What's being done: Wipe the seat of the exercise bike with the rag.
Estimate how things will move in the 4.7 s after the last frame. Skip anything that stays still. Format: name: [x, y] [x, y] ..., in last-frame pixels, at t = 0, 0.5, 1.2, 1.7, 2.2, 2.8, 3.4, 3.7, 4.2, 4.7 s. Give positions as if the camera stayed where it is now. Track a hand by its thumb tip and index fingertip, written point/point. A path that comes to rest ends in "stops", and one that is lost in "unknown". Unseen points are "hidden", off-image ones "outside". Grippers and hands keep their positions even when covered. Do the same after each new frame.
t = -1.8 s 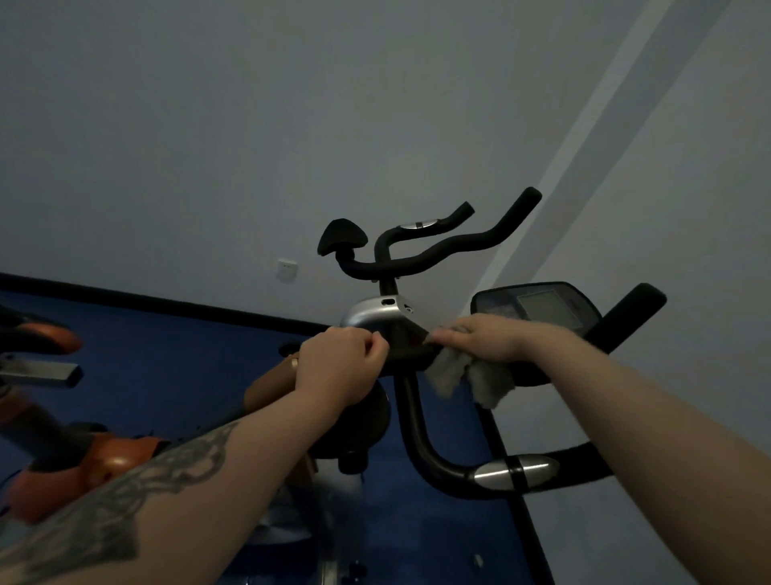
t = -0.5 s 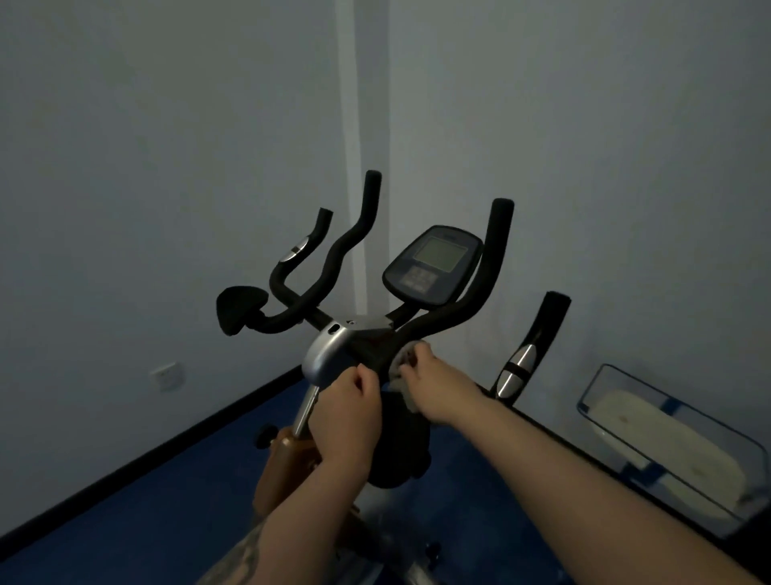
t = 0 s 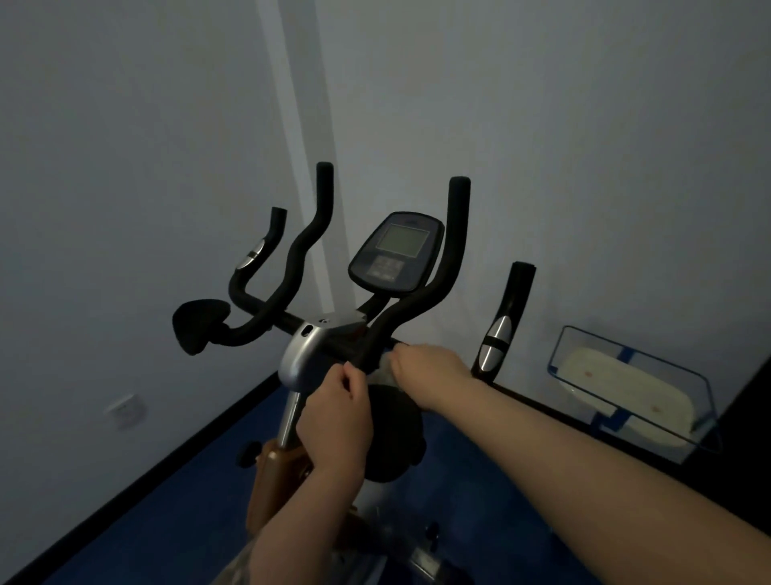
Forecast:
grey rag: [384, 369] [385, 371] [483, 379] [492, 323] [503, 299] [501, 312] [494, 320] [431, 373] [409, 380] [399, 360]
left hand: [346, 366]/[357, 399] [352, 367]/[359, 396] [412, 350]/[409, 366] [417, 357]/[414, 378] [413, 354]/[410, 372] [395, 350]/[395, 374] [390, 353]/[395, 373] [373, 363]/[374, 385] [351, 384]/[360, 415] [355, 382]/[363, 407]
right hand: [398, 380]/[394, 367] [387, 369]/[389, 359] [478, 360]/[471, 340] [499, 309]/[545, 294] [500, 285]/[539, 270] [514, 278]/[514, 282] [491, 333]/[488, 308] [436, 385]/[437, 378] [420, 392]/[401, 360] [390, 376]/[397, 367]

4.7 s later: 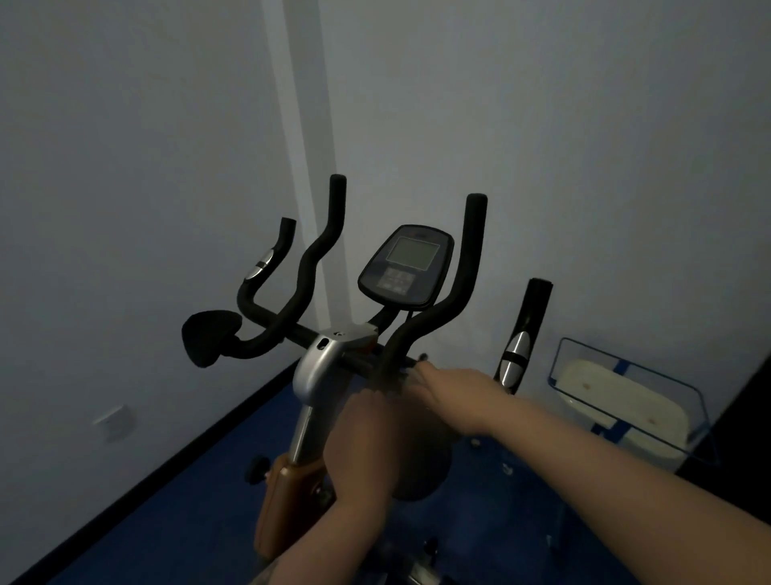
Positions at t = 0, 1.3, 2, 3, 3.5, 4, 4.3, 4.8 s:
grey rag: [417, 374] [493, 349] [533, 274] [428, 310] [477, 192] [472, 208] [458, 214] [461, 226]
left hand: [378, 398]/[387, 423] [433, 322]/[433, 328] [403, 317]/[406, 341] [402, 331]/[399, 331] [401, 328]/[397, 326] [401, 339]/[396, 318] [400, 339]/[396, 317] [400, 342]/[400, 324]
right hand: [409, 391]/[414, 381] [502, 349]/[492, 332] [520, 286]/[535, 253] [436, 325]/[418, 307] [462, 205]/[479, 175] [466, 205]/[480, 190] [468, 177]/[474, 180] [485, 188]/[480, 195]

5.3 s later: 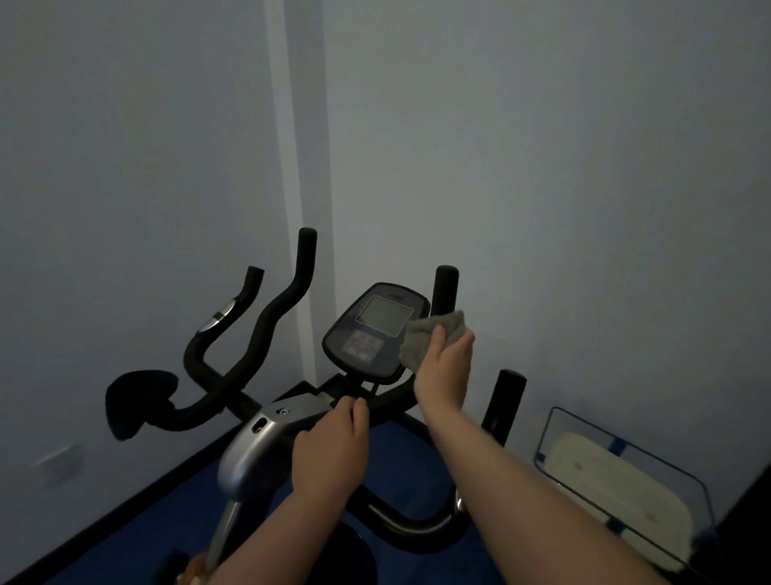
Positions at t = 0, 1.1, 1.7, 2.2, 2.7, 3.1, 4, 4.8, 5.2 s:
grey rag: [429, 338] [420, 380] [382, 405] [358, 422] [383, 456] [342, 469] [469, 466] [490, 420] [488, 403]
left hand: [352, 426]/[356, 407] [359, 399]/[362, 425] [279, 501]/[286, 505] [272, 514]/[288, 546] [277, 507]/[294, 535] [283, 502]/[299, 521] [347, 545]/[343, 548] [354, 523]/[347, 548] [363, 495]/[357, 544]
right hand: [439, 323]/[449, 323] [431, 355]/[432, 335] [360, 383]/[368, 383] [332, 409]/[338, 406] [344, 438]/[364, 453] [332, 477]/[344, 480] [443, 473]/[467, 434] [489, 401]/[526, 383] [498, 353]/[490, 360]

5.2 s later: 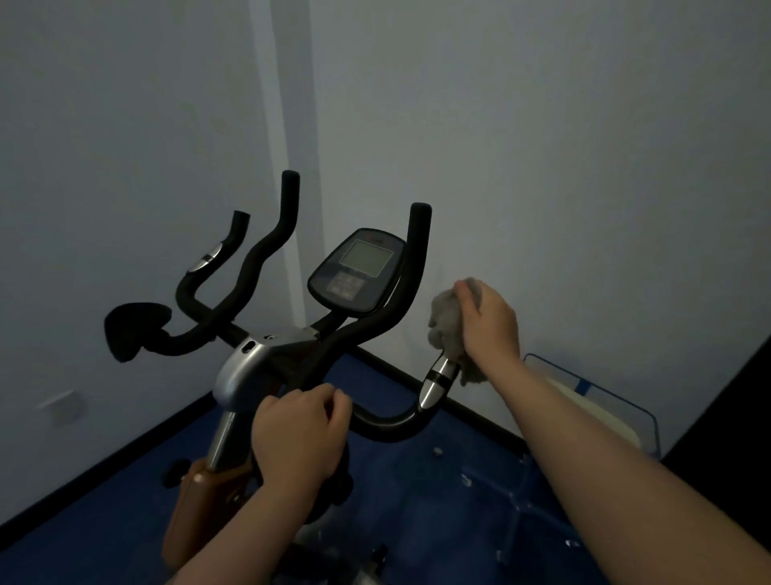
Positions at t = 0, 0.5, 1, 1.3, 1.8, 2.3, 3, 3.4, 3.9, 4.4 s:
grey rag: [453, 326] [457, 318] [449, 344] [454, 313] [433, 372] [423, 386] [434, 309] [381, 401] [366, 425] [363, 413]
left hand: [340, 397]/[333, 431] [333, 386]/[329, 426] [332, 385]/[328, 427] [331, 384]/[327, 427] [338, 393]/[333, 427] [348, 400]/[361, 381] [351, 393]/[334, 434] [332, 388]/[329, 428] [299, 396]/[302, 409] [263, 408]/[280, 437]
right hand: [462, 280]/[457, 290] [466, 307]/[472, 300] [454, 329]/[478, 313] [466, 290]/[471, 287] [431, 352]/[454, 351] [430, 356]/[455, 357] [433, 311]/[435, 314] [383, 396]/[381, 415] [376, 444]/[348, 398] [393, 451]/[356, 393]

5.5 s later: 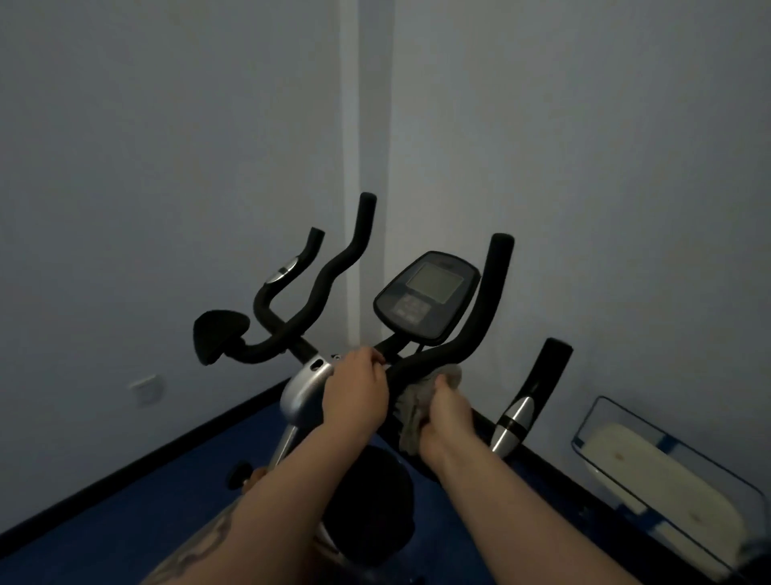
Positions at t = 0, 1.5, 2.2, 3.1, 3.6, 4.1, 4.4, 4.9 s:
grey rag: [422, 400] [495, 297] [500, 265] [442, 326] [446, 341] [397, 361] [406, 426] [397, 428]
left hand: [375, 358]/[382, 365] [402, 367]/[396, 366] [403, 367]/[395, 365] [404, 365]/[393, 368] [371, 390]/[374, 381] [352, 394]/[359, 398] [350, 420]/[357, 411] [344, 431]/[355, 423]
right hand: [434, 375]/[413, 380] [510, 287]/[506, 283] [514, 245]/[519, 227] [445, 315]/[438, 324] [407, 356]/[392, 357] [384, 388]/[374, 374] [408, 461]/[390, 459] [388, 438]/[392, 413]

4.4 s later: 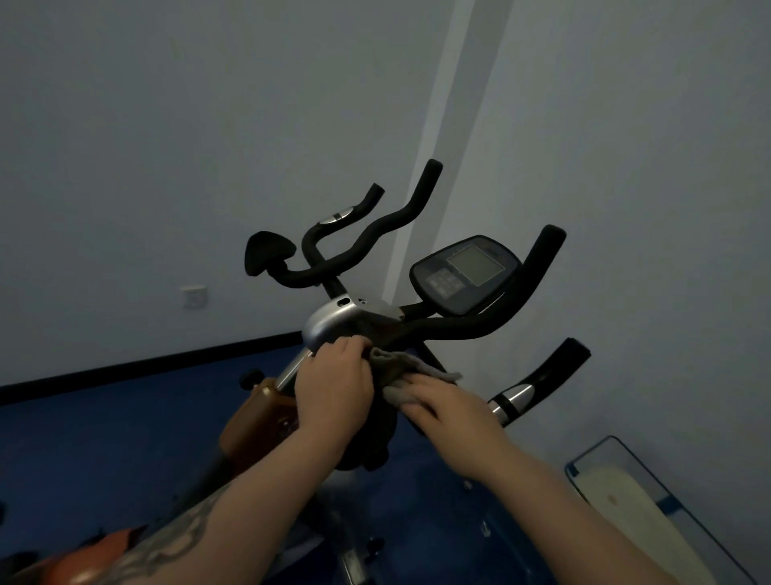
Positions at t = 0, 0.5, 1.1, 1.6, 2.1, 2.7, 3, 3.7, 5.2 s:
grey rag: [406, 372] [398, 377] [409, 406] [412, 383] [520, 402] [561, 352] [518, 398] [405, 398] [410, 395]
left hand: [358, 352]/[367, 348] [350, 359]/[362, 357] [350, 363]/[363, 370] [362, 372]/[376, 381] [367, 375]/[379, 385] [366, 371]/[378, 384] [364, 371]/[376, 383] [363, 373]/[373, 385] [358, 365]/[367, 374]
right hand: [398, 401]/[384, 396] [387, 381]/[397, 364] [416, 412]/[412, 388] [409, 428]/[406, 381] [491, 396]/[547, 382] [566, 345]/[599, 335] [458, 416]/[468, 382] [418, 403]/[417, 375] [404, 401]/[418, 393]

